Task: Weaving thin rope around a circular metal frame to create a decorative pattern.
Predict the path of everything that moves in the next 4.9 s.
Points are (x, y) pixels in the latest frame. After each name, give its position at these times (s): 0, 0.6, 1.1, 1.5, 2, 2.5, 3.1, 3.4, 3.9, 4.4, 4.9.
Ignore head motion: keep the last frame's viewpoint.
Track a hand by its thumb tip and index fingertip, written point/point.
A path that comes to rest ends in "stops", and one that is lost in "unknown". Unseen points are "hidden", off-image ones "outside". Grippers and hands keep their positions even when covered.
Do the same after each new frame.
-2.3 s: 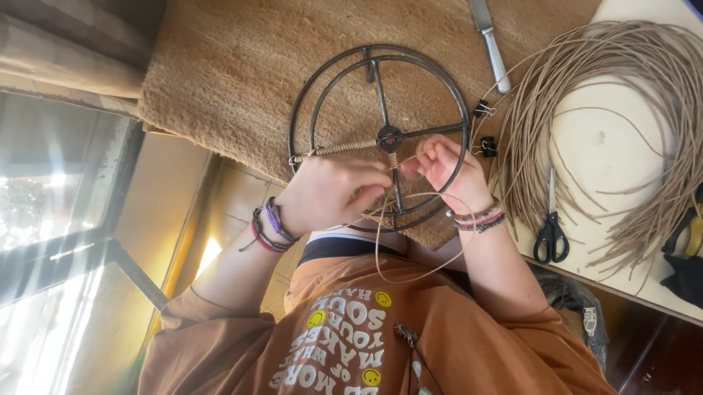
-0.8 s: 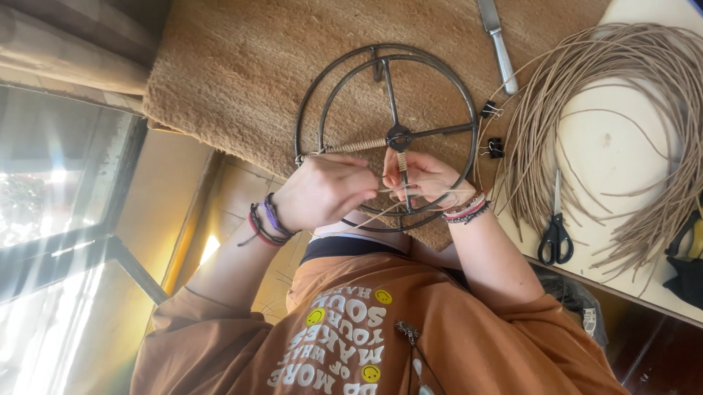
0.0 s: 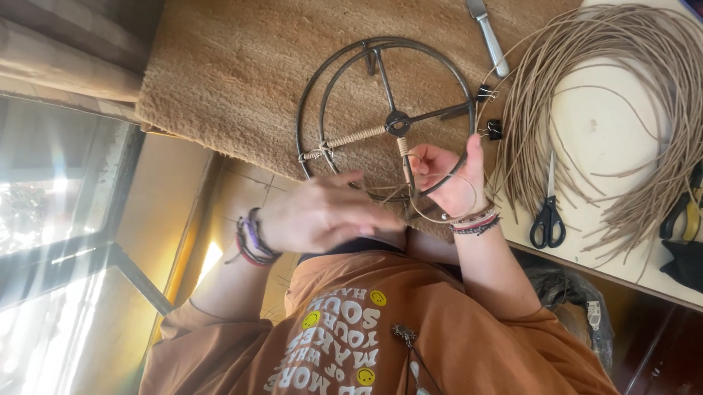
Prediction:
circular metal frame: (391, 124) (391, 124) (388, 124) (381, 131) stops
thin beige rope strand: (404, 192) (435, 178) (432, 176) (400, 188) (382, 184) (392, 193) (401, 196) (402, 195) (412, 193) (410, 191) (412, 199)
left hand: (375, 231)/(404, 232) (441, 164)/(442, 131) (427, 134)/(424, 162) (368, 184)/(365, 201) (344, 188)/(337, 199) (371, 197)/(367, 188) (384, 207)/(391, 195) (399, 175)/(379, 168) (413, 202)/(383, 178) (381, 206)/(407, 186) (428, 164)/(416, 148)
right hand: (475, 139)/(411, 158) (443, 147)/(436, 149) (445, 148)/(441, 159) (444, 158)/(427, 164) (436, 191)/(410, 195) (403, 171)/(377, 162) (420, 150)/(411, 159) (459, 159)/(449, 171) (447, 160)/(446, 161) (442, 160)/(435, 157) (445, 160)/(436, 152)

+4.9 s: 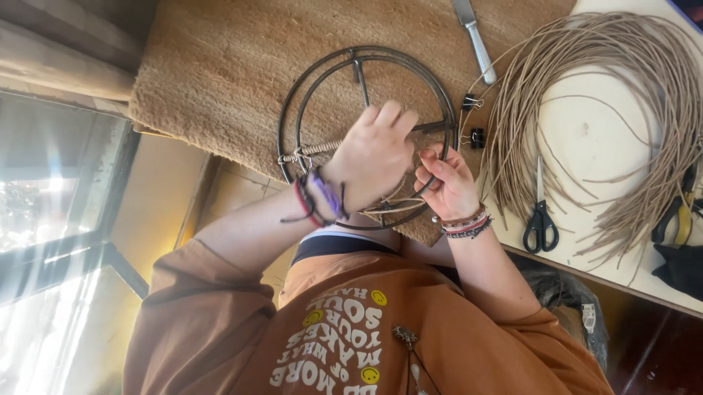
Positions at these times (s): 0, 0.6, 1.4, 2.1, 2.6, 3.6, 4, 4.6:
thin beige rope strand: (398, 202) (380, 183) (378, 185) (386, 184) (391, 189) (372, 194) (379, 197) (388, 192)
left hand: (412, 168)/(401, 152) (355, 183)/(354, 195) (360, 187)/(354, 183) (386, 182)/(369, 172) (390, 162)/(391, 158) (343, 187)/(341, 193) (361, 202)/(351, 195) (371, 209)/(371, 202)
right hand: (432, 163)/(423, 156) (427, 164)/(417, 161) (382, 177)/(375, 159) (443, 170)/(429, 170) (433, 160)/(426, 164) (382, 214)/(380, 201) (417, 186)/(390, 175) (432, 169)/(422, 178)

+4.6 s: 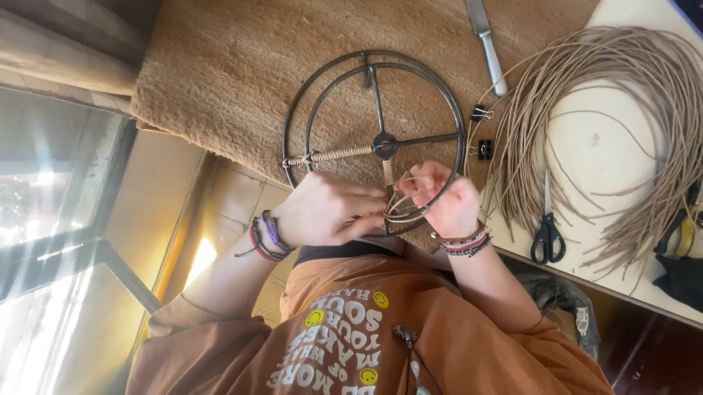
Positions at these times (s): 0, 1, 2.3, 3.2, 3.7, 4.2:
circular metal frame: (378, 145) (378, 146) (378, 147) (377, 148) (378, 146) (392, 122)
thin beige rope strand: (400, 203) (397, 208) (394, 215) (396, 216) (397, 213) (388, 183)
black binder clip: (484, 149) (484, 149) (481, 174) (387, 182) (388, 182) (394, 159)
left hand: (386, 224)/(384, 214) (386, 211)/(381, 212) (380, 211)/(373, 213) (381, 216)/(368, 220) (376, 217)/(376, 207) (365, 175)/(351, 173)
right hand: (444, 180)/(433, 189) (426, 186)/(425, 173) (491, 173)/(498, 178) (401, 176)/(408, 173) (447, 193)/(433, 167) (446, 171)/(442, 167)

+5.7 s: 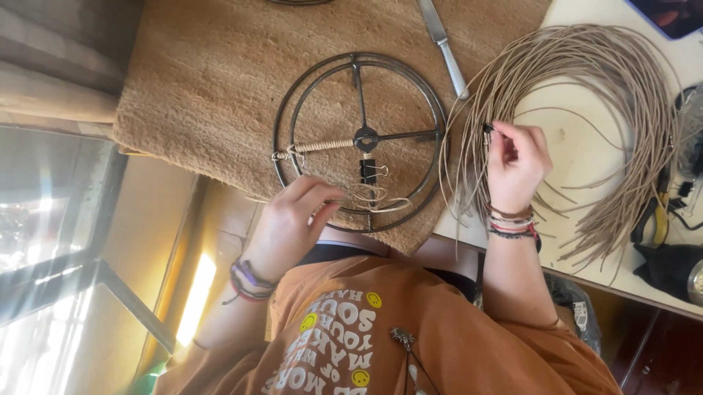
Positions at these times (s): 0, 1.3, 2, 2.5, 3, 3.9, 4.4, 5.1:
thin beige rope strand: (371, 199) (425, 197) (412, 201) (397, 260) (373, 252) (326, 188) (362, 192) (373, 193)
black binder clip: (488, 128) (478, 140) stops
left hand: (339, 203)/(342, 198) (356, 216)/(354, 215) (409, 309)/(397, 280) (366, 272)/(366, 260) (328, 244)/(323, 249) (362, 230)/(360, 224) (371, 218)/(378, 220) (374, 210)/(364, 207)
right hand: (496, 130)/(495, 123) (501, 210)/(511, 232) (385, 292)/(418, 280) (427, 266)/(443, 266) (423, 268)/(425, 269) (380, 216)/(388, 188) (389, 208)/(397, 195) (395, 215)/(394, 192)

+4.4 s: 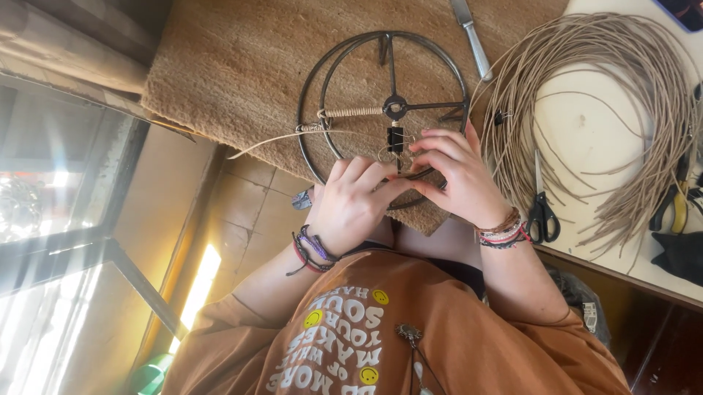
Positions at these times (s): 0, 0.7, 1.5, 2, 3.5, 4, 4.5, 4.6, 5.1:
thin beige rope strand: (384, 165) (396, 165) (408, 209) (426, 232) (391, 198) (374, 148) (397, 171) (399, 172) (409, 168)
left hand: (397, 183)/(403, 187) (397, 180)/(388, 176) (385, 200)/(385, 196) (418, 246)/(412, 240) (311, 186)/(305, 195) (283, 175)/(285, 174) (400, 198)/(397, 185) (401, 192)/(399, 181) (389, 172)/(384, 168)
right hand: (408, 184)/(417, 171) (418, 185)/(419, 162) (429, 222)/(438, 220) (440, 237)/(458, 229) (459, 219)/(459, 213) (422, 178)/(422, 164) (410, 194)/(414, 190) (408, 185)/(412, 181) (431, 170)/(437, 170)

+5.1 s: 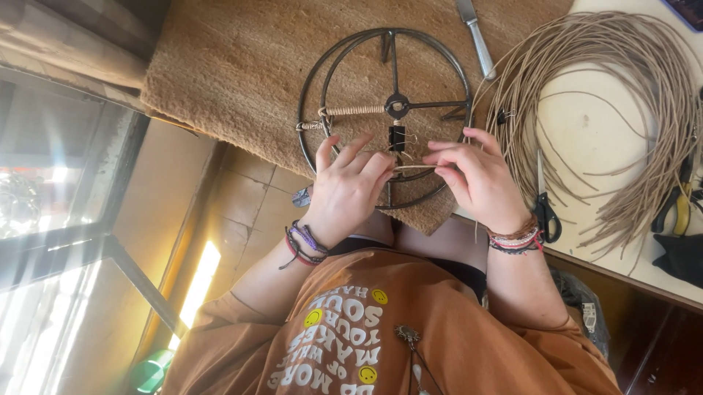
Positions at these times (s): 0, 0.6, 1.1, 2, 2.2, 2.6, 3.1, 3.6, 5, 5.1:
thin beige rope strand: (412, 167) (439, 200) (455, 176) (418, 175) (427, 170) (402, 192) (406, 220) (389, 183) (402, 180) (396, 181)
left hand: (391, 170)/(387, 166) (381, 194)/(365, 203) (359, 221)/(359, 233) (333, 190)/(333, 175) (403, 257)/(415, 183) (294, 182)/(274, 207) (374, 223)/(367, 224) (383, 241)/(380, 227) (393, 180)/(383, 180) (393, 188)/(387, 188)
right hand: (434, 169)/(440, 169) (498, 188)/(509, 200) (499, 225)/(507, 224) (484, 219)/(490, 216) (414, 236)/(411, 231) (473, 216)/(473, 211) (439, 225)/(438, 220) (364, 231)/(364, 226) (448, 177)/(447, 174) (411, 195)/(409, 180)

